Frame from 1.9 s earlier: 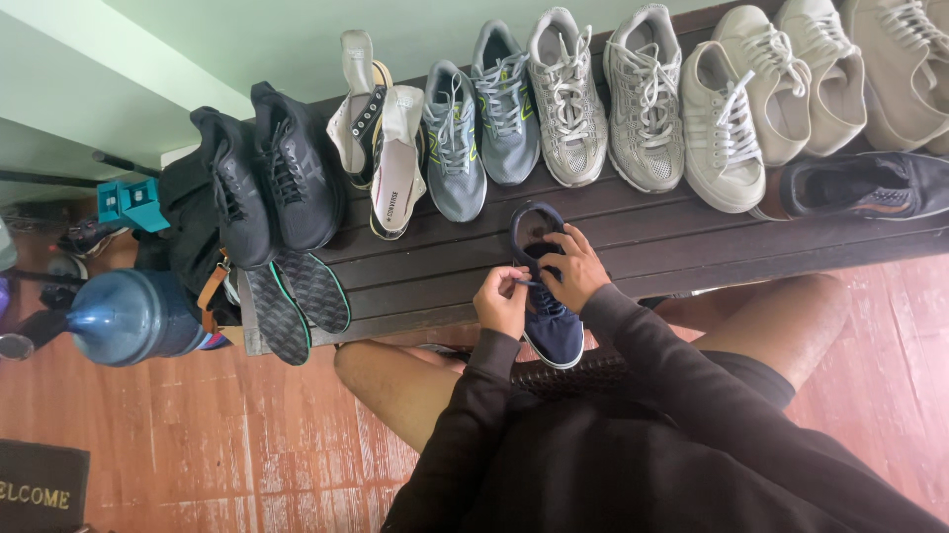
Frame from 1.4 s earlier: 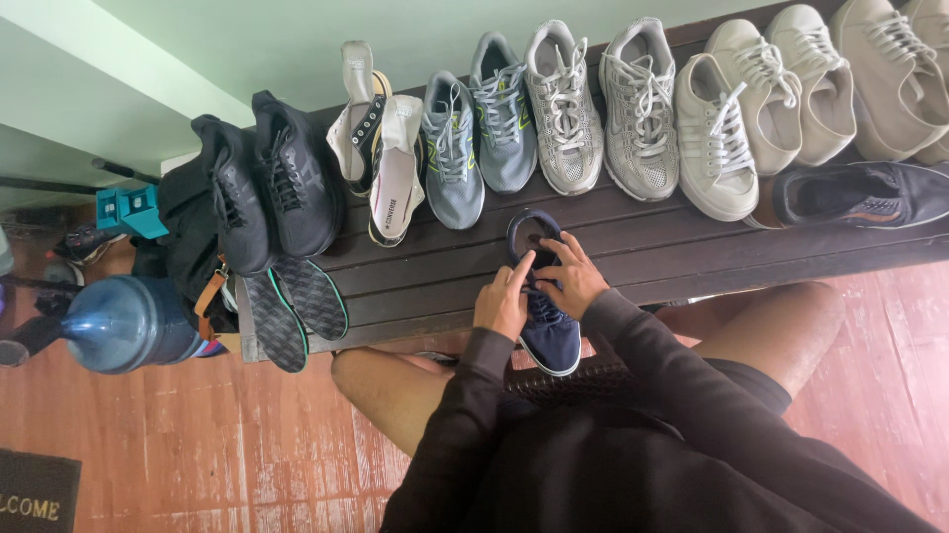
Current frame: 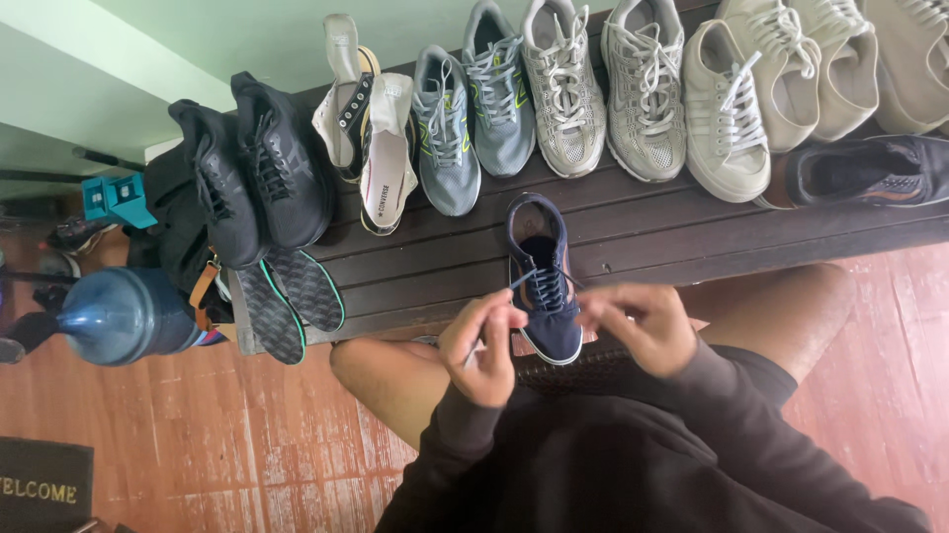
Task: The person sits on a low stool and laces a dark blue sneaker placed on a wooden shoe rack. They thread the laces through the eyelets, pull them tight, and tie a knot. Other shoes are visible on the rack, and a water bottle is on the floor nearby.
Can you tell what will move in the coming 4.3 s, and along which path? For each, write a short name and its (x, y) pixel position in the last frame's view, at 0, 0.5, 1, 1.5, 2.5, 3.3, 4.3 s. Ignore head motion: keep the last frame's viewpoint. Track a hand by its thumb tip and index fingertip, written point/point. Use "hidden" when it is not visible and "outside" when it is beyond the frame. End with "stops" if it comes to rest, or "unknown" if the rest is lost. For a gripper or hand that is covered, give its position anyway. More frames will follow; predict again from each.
left hand: (501, 309)/(514, 291) (573, 387)/(591, 364) (593, 361)/(601, 342) (462, 280)/(450, 264) (544, 263)/(546, 249) (500, 309)/(509, 297) (531, 305)/(546, 285)
right hand: (589, 306)/(573, 304) (614, 394)/(599, 392) (598, 353)/(579, 346) (594, 278)/(595, 281) (559, 259)/(558, 253) (555, 276)/(537, 260) (551, 318)/(546, 305)

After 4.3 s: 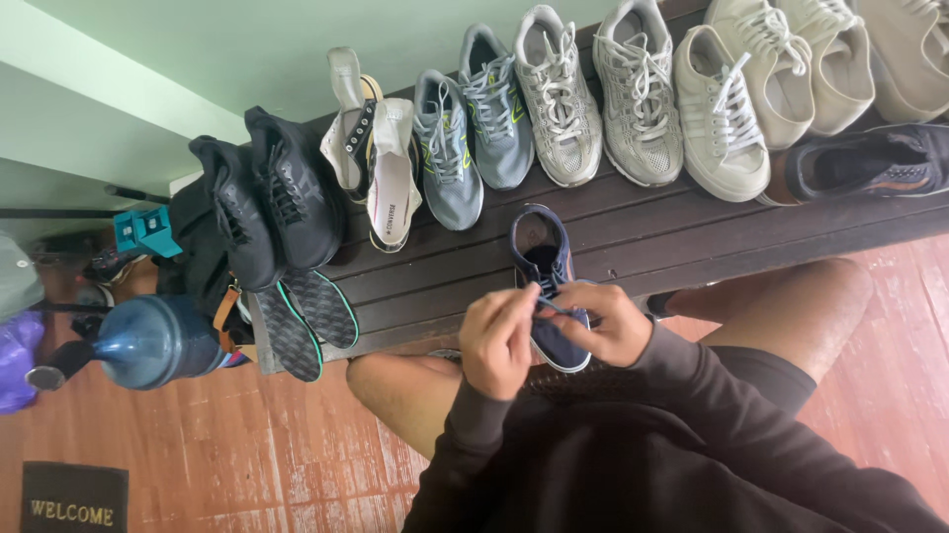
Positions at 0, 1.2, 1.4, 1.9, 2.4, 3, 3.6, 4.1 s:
blue shoelace: (547, 296) (538, 292) (546, 294) (558, 287) (590, 280) (550, 285) (571, 289) (569, 288)
left hand: (530, 309)/(543, 289) (519, 271)/(521, 268) (529, 271)/(528, 268) (519, 287)/(528, 257) (546, 295)/(534, 258) (487, 310)/(493, 299) (554, 338)/(565, 324) (558, 337)/(563, 318)
right hand: (553, 322)/(549, 309) (540, 268)/(536, 258) (540, 270)/(534, 261) (558, 254)/(549, 255) (537, 352)/(523, 349) (577, 304)/(582, 299) (581, 326)/(554, 331) (573, 343)/(561, 332)

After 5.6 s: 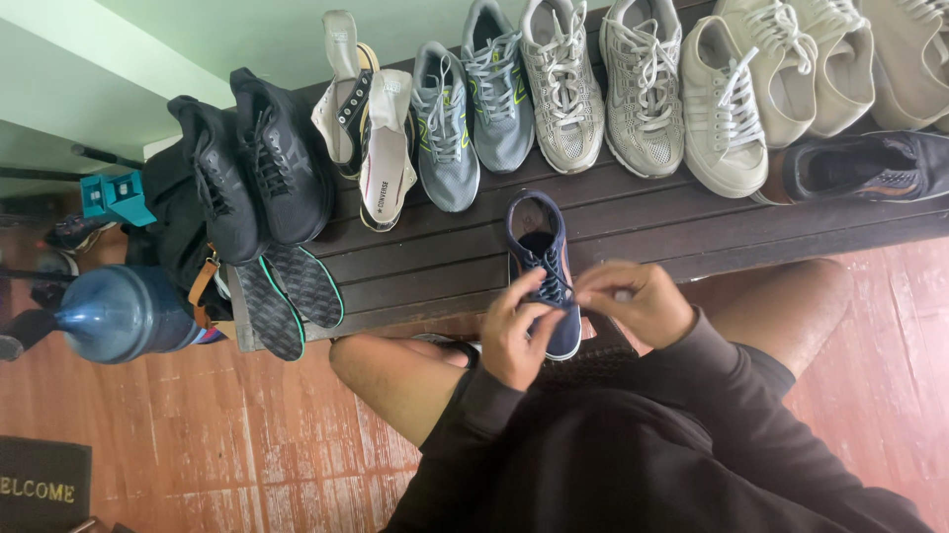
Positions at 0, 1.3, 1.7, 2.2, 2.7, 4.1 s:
blue shoelace: (550, 286) (541, 274) (550, 278) (547, 283) (551, 282) (541, 265)
left hand: (557, 306)/(545, 311) (512, 267)/(512, 275) (533, 251)/(541, 248) (541, 268)/(537, 254) (548, 274)/(548, 265) (506, 269)/(500, 273)
right hand: (579, 295)/(577, 293) (577, 245)/(577, 254) (561, 246)/(545, 254) (544, 278)/(544, 268) (550, 272)/(551, 262) (573, 255)/(573, 253)

